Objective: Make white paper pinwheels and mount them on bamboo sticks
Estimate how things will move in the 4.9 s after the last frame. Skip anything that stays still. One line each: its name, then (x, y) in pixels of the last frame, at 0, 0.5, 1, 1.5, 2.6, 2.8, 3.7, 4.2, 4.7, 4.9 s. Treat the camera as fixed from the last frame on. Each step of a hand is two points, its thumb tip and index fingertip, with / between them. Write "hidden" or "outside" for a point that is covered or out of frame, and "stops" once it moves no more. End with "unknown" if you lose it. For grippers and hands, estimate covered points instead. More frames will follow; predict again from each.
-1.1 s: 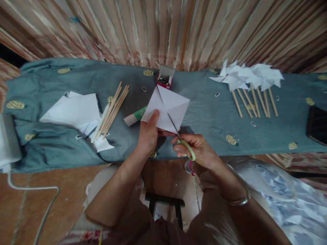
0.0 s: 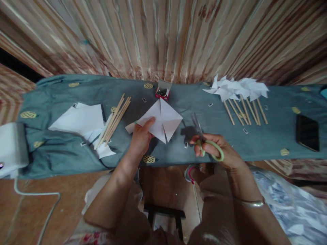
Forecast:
white paper square with diagonal slits: (161, 120) (175, 138) (178, 137) (181, 122) (158, 112) (160, 114) stops
green-handled scissors: (203, 140) (205, 129) (204, 129) (208, 124) (181, 147) stops
left hand: (158, 118)/(156, 116) (173, 133)/(173, 131) (173, 127)/(175, 131) (187, 136)/(183, 132) (162, 123)/(155, 119) (165, 124)/(161, 120) stops
right hand: (200, 146)/(191, 144) (192, 138)/(193, 132) (189, 139)/(193, 133) (191, 127)/(197, 125) (176, 158)/(173, 154) (174, 159)/(173, 155) stops

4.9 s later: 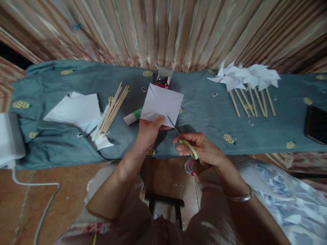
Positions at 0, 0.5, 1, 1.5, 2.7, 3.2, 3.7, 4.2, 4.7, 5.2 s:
white paper square with diagonal slits: (162, 105) (163, 108) (165, 109) (165, 109) (165, 109) (164, 109) (163, 105) (173, 113) (182, 121) (182, 129)
green-handled scissors: (181, 138) (181, 137) (182, 137) (181, 136) (181, 135) (180, 136) (185, 136) (205, 128) (209, 117) (208, 115)
left hand: (166, 117)/(162, 110) (168, 119)/(165, 113) (170, 120)/(168, 115) (170, 120)/(167, 114) (171, 120)/(168, 114) (170, 120)/(167, 115) (169, 116)/(164, 109) (179, 123)/(174, 116) (182, 131)/(179, 128) (170, 127)/(166, 122)
right hand: (174, 152)/(174, 147) (174, 149)/(175, 146) (174, 149)/(174, 145) (174, 148)/(175, 145) (172, 147)/(177, 145) (171, 148)/(176, 145) (179, 153)/(180, 146) (198, 135)/(202, 130) (212, 127)/(217, 115) (209, 125)/(215, 114)

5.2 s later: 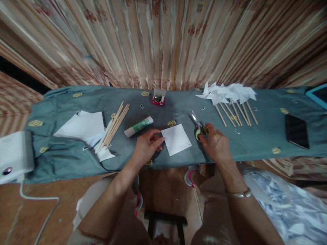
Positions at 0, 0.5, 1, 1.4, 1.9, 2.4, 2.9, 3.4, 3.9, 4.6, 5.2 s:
green and white glue stick: (140, 126) (140, 126) (143, 125) (154, 129) (160, 131) (165, 123) (174, 125) (190, 127) (184, 129) (179, 128) (177, 130)
white glue stick cap: (129, 132) (134, 134) (140, 136) (145, 138) (150, 140) (151, 135) (145, 132) (142, 133) stops
left hand: (165, 139)/(162, 134) (140, 133)/(139, 123) (142, 131)/(141, 126) (153, 131)/(153, 132) (157, 134)/(159, 133) (159, 133)/(160, 132) (146, 134)/(152, 127) (177, 159)/(180, 145) stops
right hand: (201, 135)/(205, 125) (202, 132)/(207, 124) (203, 131)/(207, 124) (202, 130)/(206, 127) (176, 131)/(177, 128) (166, 126)/(168, 128) (180, 118)/(177, 124) (184, 131)/(185, 131) (178, 135)/(183, 135) (174, 135)/(180, 135) (171, 137)/(179, 137)

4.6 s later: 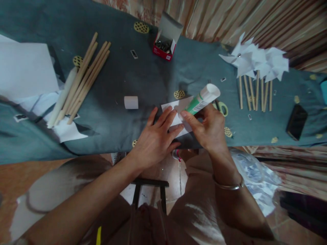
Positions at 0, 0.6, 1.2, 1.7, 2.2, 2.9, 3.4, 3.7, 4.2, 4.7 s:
green and white glue stick: (200, 102) (197, 105) (197, 110) (203, 111) (213, 105) (203, 104) (204, 106) (202, 107) (200, 108) (198, 106)
right hand: (182, 112)/(188, 113) (178, 115)/(186, 115) (180, 120)/(187, 119) (183, 120)/(189, 117) (197, 107)/(197, 114) (184, 113)/(190, 113) (185, 118)/(192, 119) (183, 120)/(190, 119) (181, 121)/(187, 119) (179, 119)/(186, 116)

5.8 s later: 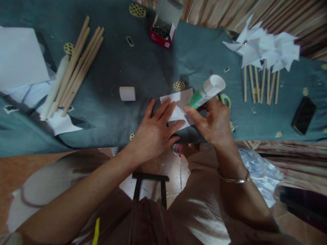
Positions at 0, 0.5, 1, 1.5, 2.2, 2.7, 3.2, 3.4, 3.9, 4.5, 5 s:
green and white glue stick: (205, 94) (203, 97) (197, 96) (198, 93) (228, 92) (223, 87) (198, 91) (190, 94) (189, 95) (183, 96) (148, 88)
white glue stick cap: (127, 93) (127, 93) (127, 93) (127, 93) (127, 93) (127, 93) (149, 103) (153, 104) (154, 105) (156, 104) (126, 98)
left hand: (176, 138)/(183, 123) (176, 138)/(184, 123) (175, 136)/(184, 123) (174, 136)/(185, 122) (174, 137)/(183, 123) (134, 103)/(133, 78) (153, 110)/(152, 96) (159, 112)/(156, 97) (160, 113)/(158, 97) (161, 113)/(160, 96) (142, 100)/(138, 88)
right hand: (183, 107)/(192, 109) (182, 111)/(190, 111) (178, 110)/(185, 107) (179, 105)/(187, 103) (213, 96)/(208, 106) (227, 80)/(213, 88) (198, 90)/(190, 94) (194, 92)/(187, 96) (189, 93)/(182, 97) (178, 96)/(175, 104) (189, 97)/(186, 93)

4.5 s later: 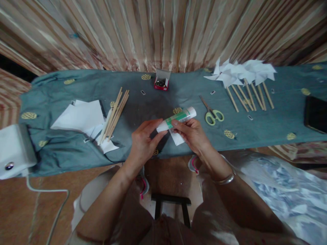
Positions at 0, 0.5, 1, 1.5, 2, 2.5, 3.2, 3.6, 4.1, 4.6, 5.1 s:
white paper square with diagonal slits: (179, 133) (179, 133) (189, 127) (195, 125) (194, 132) (194, 132) (193, 132) (193, 132) (193, 132) (192, 131) (191, 130)
green and white glue stick: (178, 119) (157, 117) (147, 118) stops
white glue stick cap: (161, 127) (144, 125) (136, 125) stops
left hand: (166, 131)/(164, 121) (153, 125)/(151, 118) (169, 138)/(174, 132) (177, 139)/(179, 136) (186, 149)/(187, 148) (185, 149)/(190, 146) (186, 146)/(190, 144) (186, 145)/(190, 144) (186, 145)/(190, 144) (186, 146)/(189, 145) (187, 146)/(187, 146)
right hand: (172, 121)/(174, 124) (182, 119)/(181, 116) (196, 137)/(189, 132) (204, 140)/(198, 136) (192, 148)/(190, 147) (191, 144)/(190, 146) (193, 144)/(190, 145) (193, 144)/(189, 144) (194, 145)/(186, 140) (192, 146)/(186, 140) (191, 146)/(185, 139)

